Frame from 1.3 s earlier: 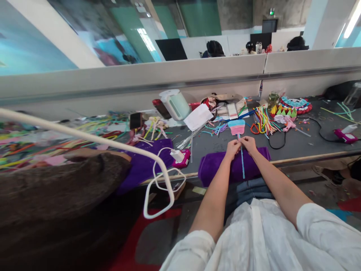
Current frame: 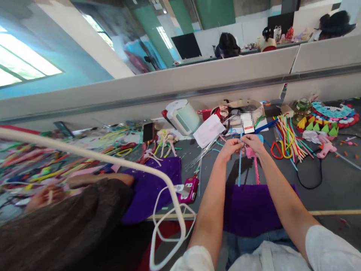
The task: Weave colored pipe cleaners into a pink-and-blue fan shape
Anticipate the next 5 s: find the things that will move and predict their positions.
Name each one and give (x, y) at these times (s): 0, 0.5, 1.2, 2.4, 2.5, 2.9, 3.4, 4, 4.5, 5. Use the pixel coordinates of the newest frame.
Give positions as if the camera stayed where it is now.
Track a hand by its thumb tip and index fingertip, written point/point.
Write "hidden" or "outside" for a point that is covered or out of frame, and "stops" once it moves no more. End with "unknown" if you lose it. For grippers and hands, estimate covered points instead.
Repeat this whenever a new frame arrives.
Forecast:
long blue pipe-cleaner stem: (240, 162) (232, 155) (216, 152) (203, 149) (208, 147) (227, 147) (232, 132) (232, 132) (232, 131) (230, 145)
short blue pipe cleaner: hidden hidden hidden (222, 141) (229, 129) (244, 127) (246, 118) (246, 119) (246, 120) (243, 128)
left hand: (247, 143)/(242, 146) (241, 135)/(239, 138) (219, 125)/(217, 123) (182, 129)/(182, 128) (188, 129)/(187, 127) (221, 124)/(219, 122) (235, 122)/(235, 123) (235, 122)/(234, 125) (233, 123)/(233, 125) (232, 122)/(231, 126)
right hand: (240, 138)/(242, 141) (239, 129)/(243, 134) (225, 132)/(225, 134) (223, 143)/(221, 143) (226, 131)/(227, 131) (242, 121)/(247, 118) (245, 116)/(244, 121) (239, 119)/(241, 122) (239, 121)/(239, 123) (235, 126)/(233, 125)

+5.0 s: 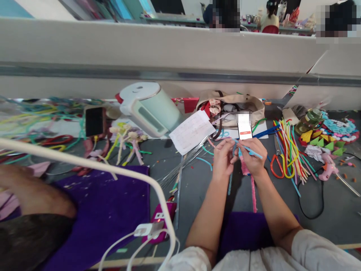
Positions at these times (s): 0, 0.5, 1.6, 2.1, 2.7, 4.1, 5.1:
long blue pipe-cleaner stem: (231, 175) (231, 174) (239, 152) (239, 151) (232, 178) (238, 161) (231, 155)
short blue pipe cleaner: (250, 151) (252, 144) (252, 148) (252, 147) (253, 141) (260, 140) (256, 138)
left hand: (236, 141)/(232, 143) (236, 142)/(234, 146) (240, 142)/(237, 140) (238, 141)/(237, 141) (243, 145)/(240, 146) (248, 145)/(244, 147) (240, 146)/(243, 147)
right hand: (239, 146)/(236, 144) (242, 143)/(240, 144) (242, 144)/(240, 145) (241, 143)/(239, 145) (242, 141)/(242, 144) (247, 144)/(247, 144) (245, 143)/(243, 146)

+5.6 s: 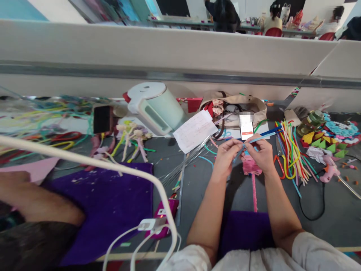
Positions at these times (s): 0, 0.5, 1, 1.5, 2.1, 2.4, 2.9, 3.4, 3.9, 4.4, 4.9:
long blue pipe-cleaner stem: (235, 159) (240, 154) (242, 154) (243, 153) (241, 147) (241, 148) (242, 148) (242, 150) (242, 149) (241, 150) (211, 165)
short blue pipe cleaner: (258, 139) (258, 140) (260, 140) (260, 140) (260, 141) (257, 141) (255, 139) (255, 140) (256, 141) (255, 142) (254, 145)
left hand: (243, 146)/(243, 146) (242, 149)/(240, 149) (243, 149)/(241, 149) (243, 151)/(242, 150) (243, 144)/(241, 146) (241, 142)/(240, 144) (241, 144)/(240, 145) (243, 146)/(242, 145) (242, 146)/(242, 147) (242, 150)/(241, 148) (247, 155)/(247, 156)
right hand: (246, 144)/(245, 146) (246, 145)/(243, 148) (246, 145)/(245, 147) (247, 146)/(244, 147) (246, 143)/(246, 144) (244, 142)/(245, 145) (245, 142)/(245, 144) (246, 143)/(246, 145) (246, 144)/(248, 146) (246, 146)/(247, 148) (249, 151)/(250, 152)

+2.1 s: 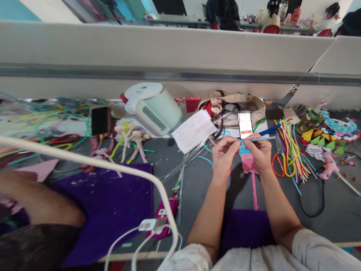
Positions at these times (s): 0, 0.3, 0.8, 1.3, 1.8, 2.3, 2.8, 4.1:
long blue pipe-cleaner stem: (240, 146) (239, 146) (240, 147) (241, 148) (240, 147) (239, 149) (210, 164) (231, 156)
short blue pipe cleaner: (258, 139) (255, 140) (254, 137) (253, 139) (254, 139) (253, 140) (252, 144) (250, 141)
left hand: (241, 142)/(239, 144) (240, 141)/(238, 143) (240, 143)/(239, 143) (241, 144)/(240, 144) (240, 145)/(240, 145) (241, 148)/(240, 147) (245, 153)/(246, 154) (236, 143)/(236, 143)
right hand: (245, 142)/(244, 143) (243, 141)/(244, 144) (243, 140)/(244, 143) (245, 142)/(245, 144) (244, 143)/(246, 145) (245, 145)/(246, 147) (248, 150)/(249, 150) (241, 142)/(243, 145)

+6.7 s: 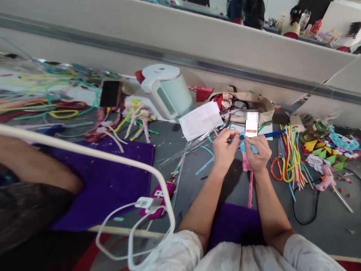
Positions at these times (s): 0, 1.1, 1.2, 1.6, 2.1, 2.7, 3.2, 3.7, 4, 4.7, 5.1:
long blue pipe-cleaner stem: (212, 160) (237, 163) (238, 163) (235, 167) (245, 145) (241, 172) (240, 169) (246, 146) (247, 142) (241, 155) (238, 162)
short blue pipe cleaner: (251, 145) (256, 142) (256, 142) (258, 141) (254, 145) (258, 139) (255, 137) (257, 142) (255, 143) (256, 139) (255, 138)
left hand: (238, 136)/(240, 136) (247, 138)/(244, 136) (247, 138)/(244, 137) (250, 137)/(246, 137) (249, 135)/(246, 137) (252, 139)/(248, 141) (252, 141)/(249, 144) (252, 137)/(247, 139) stops
right hand: (245, 143)/(242, 140) (249, 140)/(249, 138) (249, 139)/(249, 139) (252, 138)/(252, 140) (248, 141)/(247, 139) (254, 137)/(255, 139) (253, 137)/(253, 139) (253, 138)/(251, 138) (249, 139)/(249, 138) (253, 137)/(252, 137) (253, 137)/(252, 139)

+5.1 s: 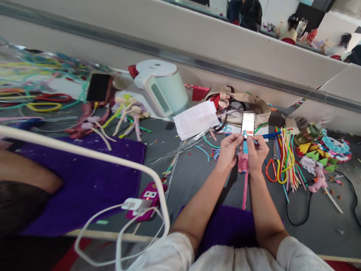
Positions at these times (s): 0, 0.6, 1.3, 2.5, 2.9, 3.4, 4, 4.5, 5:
long blue pipe-cleaner stem: (234, 163) (232, 167) (232, 172) (240, 141) (240, 141) (241, 142) (234, 166) (243, 147) (235, 167)
short blue pipe cleaner: (252, 139) (248, 137) (250, 144) (245, 133) (244, 133) (246, 134) (250, 138) stops
left hand: (247, 137)/(244, 139) (248, 138)/(243, 139) (245, 136)/(244, 142) (244, 137)/(241, 142) (243, 138)/(243, 143) (246, 137)/(244, 142) (251, 144)/(248, 147) (249, 141)/(246, 146) (250, 144)/(245, 149)

